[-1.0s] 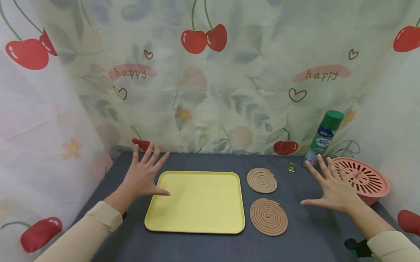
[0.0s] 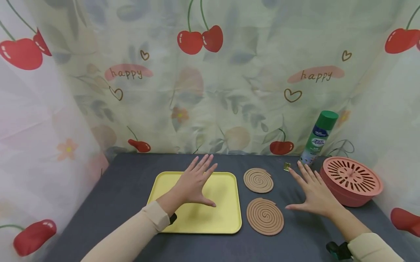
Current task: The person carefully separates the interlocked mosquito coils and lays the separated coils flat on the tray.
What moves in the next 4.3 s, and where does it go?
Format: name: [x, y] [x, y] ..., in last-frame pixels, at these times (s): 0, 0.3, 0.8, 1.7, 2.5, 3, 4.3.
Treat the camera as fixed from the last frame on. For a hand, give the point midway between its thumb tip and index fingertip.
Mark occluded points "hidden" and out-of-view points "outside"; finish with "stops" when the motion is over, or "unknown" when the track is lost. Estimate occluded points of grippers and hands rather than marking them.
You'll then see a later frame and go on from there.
left hand: [216, 182] [227, 182] [249, 197] [267, 215] [264, 214] [265, 215] [259, 209]
right hand: [285, 185] [282, 187] [274, 191] [272, 203] [271, 210] [271, 207] [271, 201]

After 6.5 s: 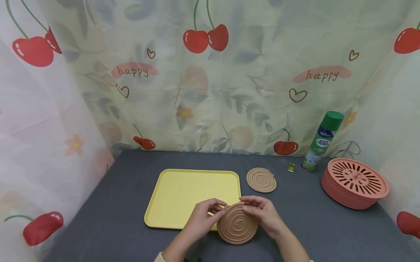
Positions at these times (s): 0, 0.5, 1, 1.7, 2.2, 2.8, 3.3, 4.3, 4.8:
brown spiral mosquito coil: [238, 223] [231, 222] [231, 223] [232, 225] [231, 226] stops
brown spiral mosquito coil: [238, 223] [231, 222] [231, 223] [232, 225] [231, 227] [232, 226] [232, 226] [232, 228] [231, 230]
right hand: [240, 200] [234, 200] [232, 199] [234, 204] [234, 206] [239, 206] [245, 213] [247, 219] [247, 220]

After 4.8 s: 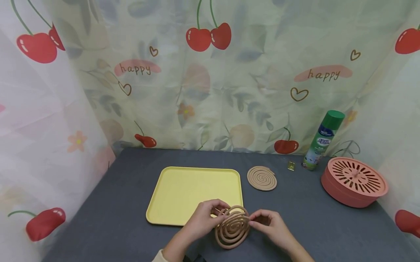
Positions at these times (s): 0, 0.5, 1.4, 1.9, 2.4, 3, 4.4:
brown spiral mosquito coil: [232, 225] [231, 226] [231, 228] [229, 225] [219, 208] [196, 190] [175, 181]
brown spiral mosquito coil: [232, 227] [233, 229] [239, 236] [240, 235] [242, 232] stops
left hand: [229, 209] [229, 209] [229, 211] [226, 207] [211, 191] [188, 177] [167, 170]

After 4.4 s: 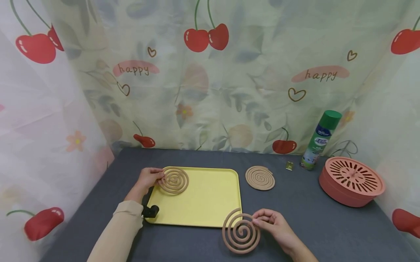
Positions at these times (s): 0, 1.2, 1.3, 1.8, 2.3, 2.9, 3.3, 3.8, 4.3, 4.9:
brown spiral mosquito coil: [241, 231] [242, 232] [242, 232] [242, 232] [238, 226] [233, 220] [226, 213] [216, 207] [205, 203] [195, 205]
left hand: [166, 170] [165, 169] [165, 168] [166, 166] [166, 165] [166, 163] [164, 162] [168, 162] [173, 160] [179, 159]
right hand: [251, 215] [251, 216] [251, 215] [251, 216] [249, 211] [243, 207] [236, 200] [226, 196] [216, 193] [206, 194]

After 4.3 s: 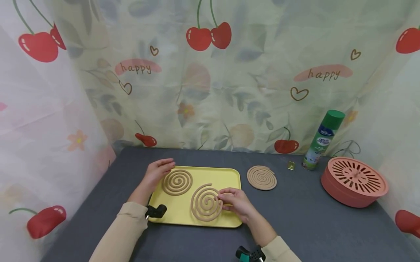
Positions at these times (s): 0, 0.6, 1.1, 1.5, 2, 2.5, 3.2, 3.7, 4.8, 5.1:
brown spiral mosquito coil: [207, 203] [196, 204] [191, 207] stops
left hand: [175, 160] [181, 158] [186, 159] [189, 160] [189, 160] [187, 158] [191, 157] [213, 159] [247, 166] [253, 166]
right hand: [217, 192] [207, 194] [204, 196] [202, 198] [200, 198] [200, 200] [208, 193] [226, 179] [257, 165] [267, 164]

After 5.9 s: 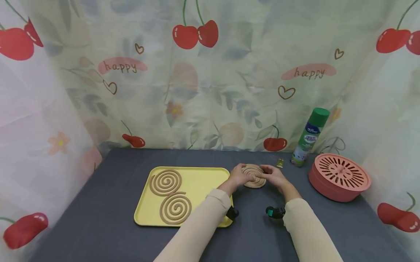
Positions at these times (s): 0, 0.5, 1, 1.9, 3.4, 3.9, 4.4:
interlocked pair of brown mosquito coils: [253, 175] [253, 176] [255, 177] [259, 181] [258, 192] [254, 193] [250, 196]
left hand: [250, 170] [251, 174] [249, 175] [248, 173] [249, 181] [246, 181] [241, 183]
right hand: [256, 168] [255, 170] [255, 169] [261, 170] [261, 177] [258, 178] [254, 179]

